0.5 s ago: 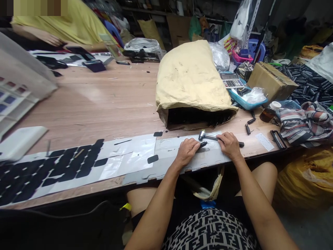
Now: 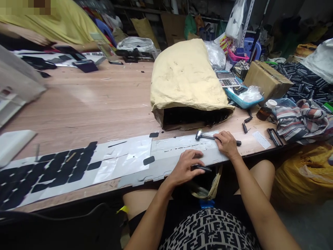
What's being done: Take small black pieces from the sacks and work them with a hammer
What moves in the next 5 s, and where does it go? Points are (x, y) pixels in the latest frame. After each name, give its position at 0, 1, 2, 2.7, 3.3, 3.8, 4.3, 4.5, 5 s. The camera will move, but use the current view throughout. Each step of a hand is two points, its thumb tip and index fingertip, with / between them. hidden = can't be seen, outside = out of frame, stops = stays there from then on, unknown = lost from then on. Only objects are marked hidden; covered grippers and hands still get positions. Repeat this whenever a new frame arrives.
small metal hammer: (216, 139) (216, 139) (221, 139) (214, 147) (217, 139) (217, 139) (217, 139) (217, 139) (220, 138)
left hand: (204, 168)/(204, 166) (188, 118)/(184, 117) (199, 148)/(200, 144) (199, 148)/(200, 145) (200, 152)/(200, 148) (206, 180)/(210, 175) (176, 125)/(176, 120) (176, 126)/(177, 124) (196, 144)/(196, 143)
right hand: (217, 139)/(214, 136) (217, 140)/(214, 137) (223, 139)/(217, 136) (219, 147)/(214, 145) (218, 139)/(214, 136) (218, 139)/(215, 136) (218, 140)/(215, 137) (218, 140)/(215, 137) (221, 138)/(218, 135)

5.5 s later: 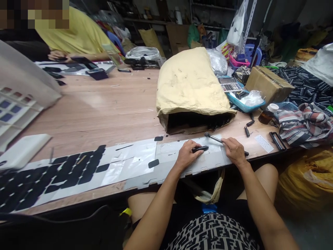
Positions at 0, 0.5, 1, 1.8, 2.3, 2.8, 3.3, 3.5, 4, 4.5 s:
small black piece: (200, 149) (200, 148) (201, 148) (204, 173) hidden hidden hidden hidden hidden hidden
left hand: (202, 150)/(202, 147) (202, 150)/(202, 147) (202, 150)/(201, 147) (205, 172)/(205, 169) (204, 177)/(208, 175) (203, 168)/(204, 167) (175, 127)/(173, 123) (182, 132)/(181, 128) (200, 154)/(199, 147) (200, 152)/(199, 148)
right hand: (224, 143)/(220, 140) (225, 150)/(220, 148) (222, 144)/(217, 142) (219, 142)/(216, 139) (219, 142)/(216, 139) (220, 142)/(216, 139) (219, 142)/(216, 139) (219, 142)/(216, 140) (221, 141)/(218, 138) (224, 142)/(221, 139)

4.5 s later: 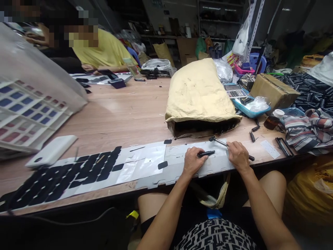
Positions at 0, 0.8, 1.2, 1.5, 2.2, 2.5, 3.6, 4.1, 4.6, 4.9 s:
small metal hammer: (229, 147) (223, 165) (219, 165) (228, 154) (231, 152) stops
small black piece: (206, 153) (208, 153) (208, 152) (208, 151) (210, 151) (209, 151) (203, 168) hidden hidden hidden
left hand: (206, 155)/(205, 152) (208, 155)/(208, 151) (208, 155)/(208, 151) (207, 154)/(206, 151) (206, 151)/(207, 152) (205, 150)/(205, 155) (210, 179)/(210, 173) (205, 145)/(205, 145) (202, 129)/(200, 125) (206, 129)/(202, 129)
right hand: (229, 146)/(226, 143) (226, 170)/(221, 159) (222, 170)/(217, 159) (231, 158)/(226, 149) (233, 155)/(230, 148) stops

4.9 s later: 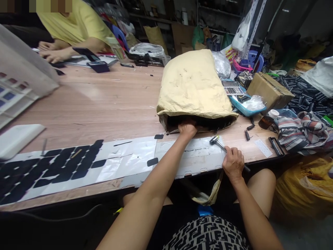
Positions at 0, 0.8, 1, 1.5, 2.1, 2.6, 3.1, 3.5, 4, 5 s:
small metal hammer: (227, 151) (228, 152) (225, 154) (222, 158) (225, 147) (224, 146) (224, 147) (224, 147) (224, 148) (219, 157)
left hand: (201, 126)/(197, 126) (204, 151)/(201, 148) (203, 151)/(202, 149) (203, 151)/(201, 149) (202, 152)/(200, 149) (200, 148)/(198, 154) (205, 183)/(204, 180) (196, 142)/(193, 138) (187, 127)/(184, 125) (203, 150)/(203, 148)
right hand: (228, 154)/(226, 146) (230, 155)/(226, 147) (228, 158)/(223, 150) (224, 161)/(219, 154) (226, 151)/(222, 145) (226, 149)/(223, 143) (225, 149)/(222, 143) (225, 149)/(222, 143) (225, 150)/(222, 143) (223, 159)/(218, 154)

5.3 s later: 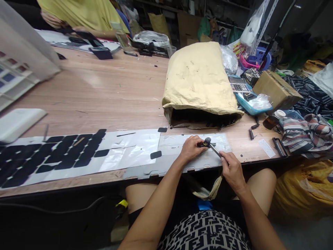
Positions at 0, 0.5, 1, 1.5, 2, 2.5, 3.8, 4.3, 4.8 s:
small metal hammer: (220, 155) (229, 145) (229, 145) (229, 145) (228, 145) (228, 145) (223, 150) (228, 145) (227, 145)
small black piece: hidden hidden hidden hidden hidden (192, 123) (206, 145) (207, 147) hidden
left hand: (207, 147)/(206, 146) (207, 147)/(207, 145) (205, 143)/(203, 150) (206, 181)/(202, 186) (202, 132)/(201, 133) (197, 126)/(194, 124) (205, 147)/(206, 145) (204, 147)/(205, 148) (203, 180)/(206, 177)
right hand: (224, 158)/(218, 152) (231, 147)/(228, 142) (230, 148)/(228, 142) (229, 148)/(227, 142) (230, 148)/(228, 142) (229, 148)/(228, 142) (226, 152)/(221, 147) (228, 146)/(226, 141) (228, 146)/(226, 141)

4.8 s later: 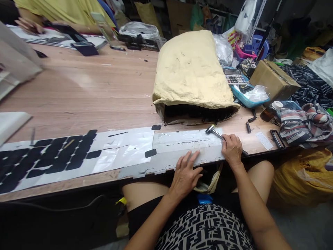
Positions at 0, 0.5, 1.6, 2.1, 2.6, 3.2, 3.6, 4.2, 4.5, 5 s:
small metal hammer: (223, 139) (223, 139) (224, 138) (222, 146) (216, 148) (223, 137) stops
small black piece: hidden hidden (200, 140) (202, 140) (201, 139) (201, 145) (203, 170) hidden hidden hidden
left hand: (200, 175)/(203, 172) (204, 164)/(203, 166) (203, 143)/(202, 140) (204, 142)/(203, 139) (204, 142)/(203, 140) (204, 150)/(204, 146) (203, 173)/(205, 169) (205, 166)/(205, 163) (194, 121)/(195, 118) (197, 117)/(193, 115)
right hand: (224, 140)/(222, 135) (224, 141)/(222, 136) (225, 140)/(223, 136) (225, 148)/(220, 143) (220, 149)/(215, 145) (223, 137)/(221, 133) stops

